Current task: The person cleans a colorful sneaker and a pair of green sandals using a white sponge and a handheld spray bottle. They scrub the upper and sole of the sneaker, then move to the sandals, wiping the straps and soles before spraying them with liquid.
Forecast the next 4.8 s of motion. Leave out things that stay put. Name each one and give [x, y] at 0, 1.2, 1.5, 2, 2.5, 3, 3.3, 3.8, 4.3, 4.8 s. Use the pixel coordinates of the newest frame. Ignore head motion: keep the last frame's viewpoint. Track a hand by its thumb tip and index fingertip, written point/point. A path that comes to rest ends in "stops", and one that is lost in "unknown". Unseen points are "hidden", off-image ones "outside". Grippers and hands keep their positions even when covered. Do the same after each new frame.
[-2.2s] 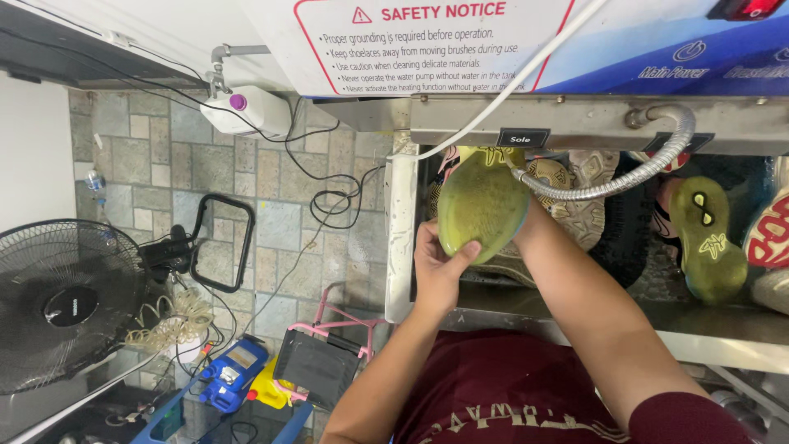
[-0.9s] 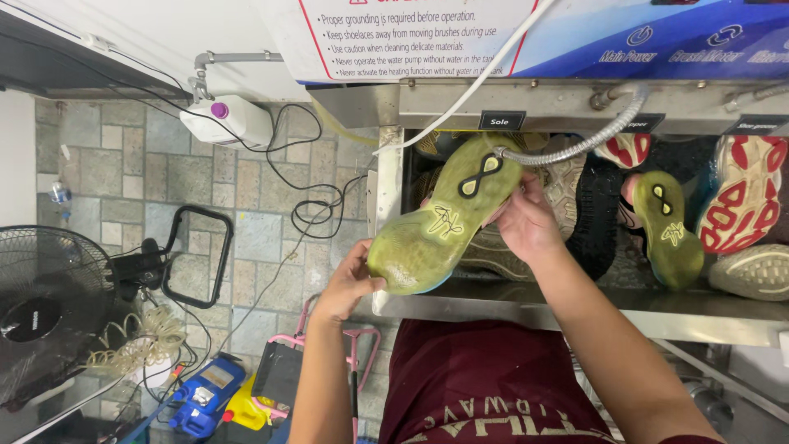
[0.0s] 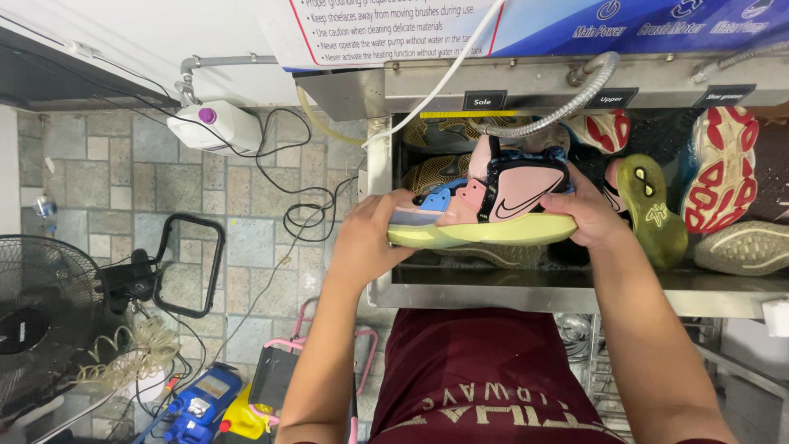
pink and blue sneaker with green sole: [483, 203] [513, 184] [506, 176] [395, 207] [380, 215] [382, 208] stops
white sponge: [775, 316] [732, 285] [704, 263] [447, 217] [391, 227] [385, 190] [396, 217] [389, 248] [404, 233] [411, 240]
left hand: [414, 247]/[409, 198] [474, 236]/[458, 190] [473, 236]/[446, 195] [415, 266]/[371, 255] [416, 265]/[364, 249] [418, 267]/[369, 247] stops
right hand: [543, 199]/[537, 162] [703, 289]/[739, 269] [675, 269]/[709, 252] [451, 200]/[437, 181] [415, 205]/[402, 194] [412, 184]/[400, 173] [424, 210]/[407, 204] [419, 230]/[404, 227] [416, 211]/[422, 189] [418, 225]/[413, 213]

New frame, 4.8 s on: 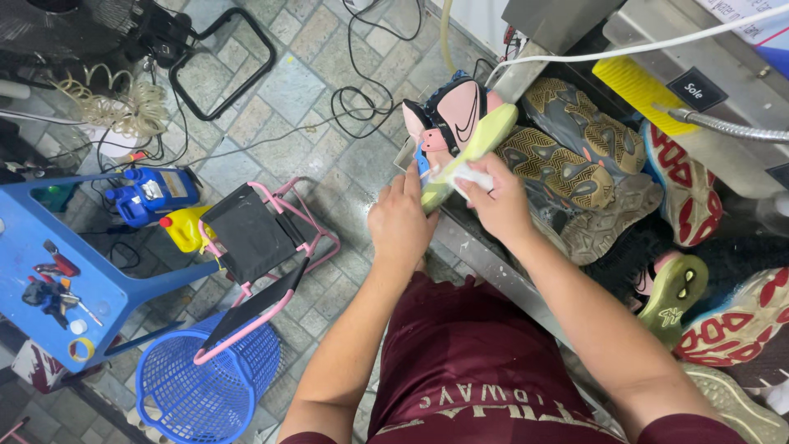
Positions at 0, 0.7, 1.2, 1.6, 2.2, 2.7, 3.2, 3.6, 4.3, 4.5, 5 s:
pink and blue sneaker with green sole: [449, 141] [454, 139] [451, 139] [449, 138] [453, 135] [451, 132] [452, 137] [453, 135] [456, 138] [432, 161] [491, 140]
white sponge: [472, 180] [501, 150] [479, 159] [457, 178] [482, 159] [474, 166] [504, 136] [526, 109] [518, 121] [500, 140] [560, 130]
left hand: [434, 216]/[411, 163] [441, 217]/[416, 163] [440, 216]/[416, 163] [439, 216]/[416, 163] [438, 216]/[417, 162] [437, 212]/[418, 160] [440, 209]/[419, 160] [438, 214]/[418, 161] [461, 202]/[424, 122] [488, 148]/[463, 70] [523, 147]/[491, 132]
right hand: [461, 181]/[466, 168] [492, 150]/[507, 136] [480, 165]/[484, 147] [454, 184]/[459, 165] [478, 166]/[483, 148] [477, 175]/[472, 158] [499, 142]/[506, 122] [512, 114]/[529, 100] [515, 123]/[527, 102] [492, 153]/[516, 120] [564, 131]/[568, 113]

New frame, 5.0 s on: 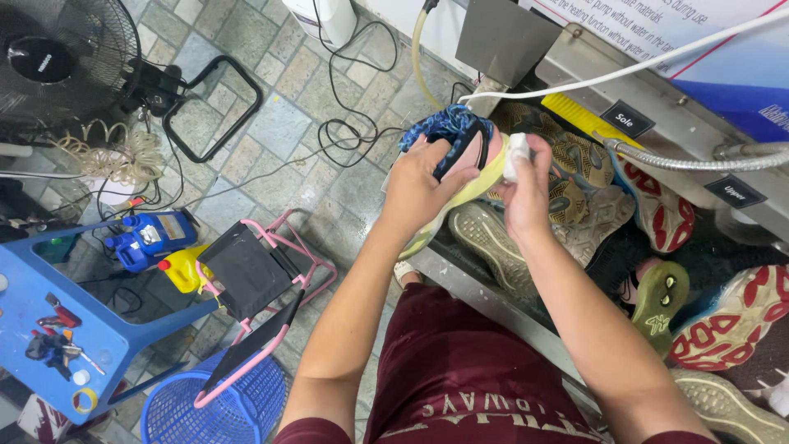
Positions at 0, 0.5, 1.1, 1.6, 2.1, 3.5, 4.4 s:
pink and blue sneaker with green sole: [450, 173] [450, 170] [435, 177] [413, 180] [416, 180] [423, 204] [415, 206]
white sponge: [517, 155] [509, 186] [484, 189] [454, 215] [457, 249] [450, 217] [442, 203]
left hand: [480, 177]/[449, 166] [475, 183]/[431, 163] [446, 260]/[427, 229] [425, 226]/[412, 215] [426, 221]/[412, 219] [417, 252]/[418, 243] [404, 250]/[405, 245]
right hand: [520, 156]/[523, 139] [496, 193]/[521, 165] [475, 189]/[482, 170] [449, 218]/[453, 201] [447, 255]/[456, 237] [443, 223]/[451, 207] [436, 207]/[445, 197]

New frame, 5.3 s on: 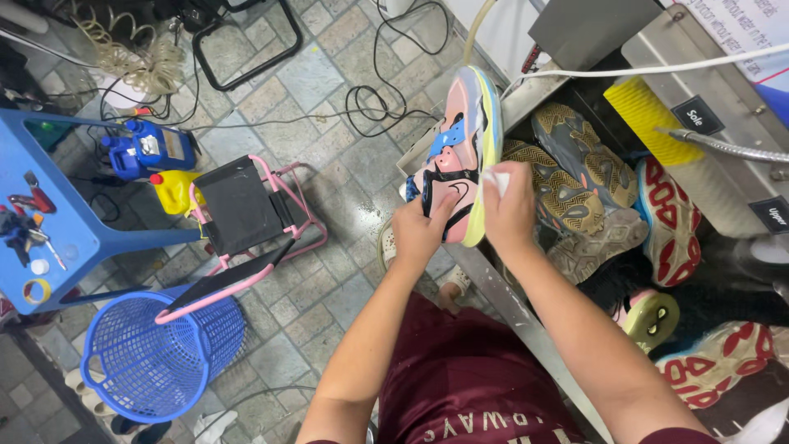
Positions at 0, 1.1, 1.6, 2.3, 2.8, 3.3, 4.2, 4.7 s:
white sponge: [496, 183] [497, 77] [492, 158] [439, 196] [425, 212] [430, 212] [445, 177] [519, 174]
left hand: [454, 197]/[444, 198] [440, 216]/[430, 204] [422, 191]/[436, 193] [408, 186]/[423, 208] [405, 177]/[419, 200] [407, 177]/[421, 202] [413, 176]/[424, 202] [418, 198]/[419, 195]
right hand: [488, 184]/[499, 175] [493, 73]/[501, 68] [487, 188]/[511, 143] [442, 217]/[433, 196] [427, 243]/[421, 216] [434, 237]/[424, 217] [444, 194]/[439, 175] [543, 172]/[520, 166]

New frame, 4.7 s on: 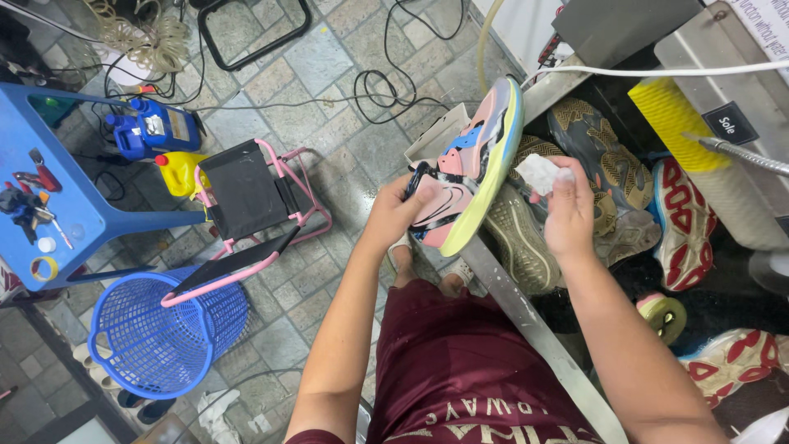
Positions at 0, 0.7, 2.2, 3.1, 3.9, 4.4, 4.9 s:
pink and blue sneaker with green sole: [471, 166] [473, 160] [517, 142] [489, 182] [471, 184] [467, 186] [447, 199]
white sponge: [539, 174] [471, 189] [526, 205] [553, 167] [543, 156] [541, 173] [512, 167]
left hand: [433, 195]/[433, 191] [410, 188]/[427, 191] [487, 142]/[503, 147] [511, 157]/[491, 158] [500, 139]/[491, 153] [503, 177]/[505, 133] [457, 161]/[466, 156]
right hand: [565, 173]/[541, 165] [455, 221]/[467, 191] [517, 231]/[518, 213] [546, 188]/[559, 167] [534, 172]/[545, 151] [531, 186]/[543, 173] [503, 183]/[517, 165]

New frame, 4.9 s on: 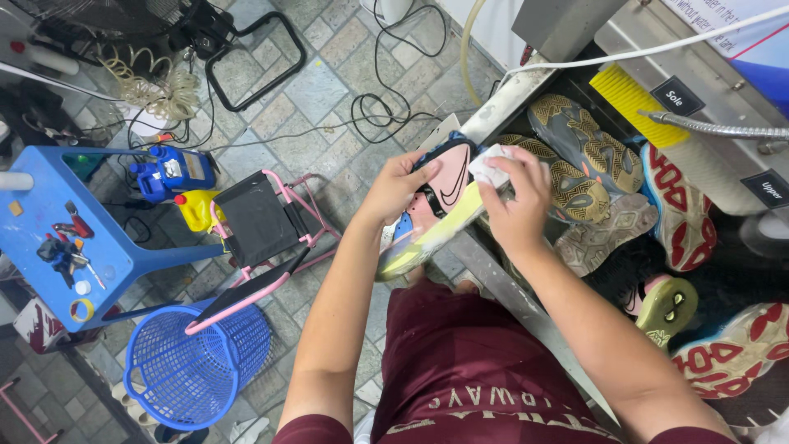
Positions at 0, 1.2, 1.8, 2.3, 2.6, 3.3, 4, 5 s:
pink and blue sneaker with green sole: [434, 203] [429, 215] [440, 210] [437, 206] [442, 203] [458, 182] [450, 176] [454, 176]
white sponge: [489, 166] [449, 186] [491, 158] [459, 177] [466, 176] [471, 198] [494, 168] [490, 182]
left hand: [439, 167]/[448, 162] [433, 194]/[452, 161] [438, 191]/[453, 166] [437, 144]/[440, 163] [447, 153]/[438, 177] [455, 155]/[443, 182] [452, 153]/[453, 170] [425, 106]/[476, 148]
right hand: [483, 183]/[493, 164] [449, 213]/[449, 200] [486, 169]/[493, 159] [455, 201]/[458, 185] [458, 195]/[462, 179] [463, 210]/[463, 186] [487, 186]/[484, 167] [487, 202]/[484, 185]

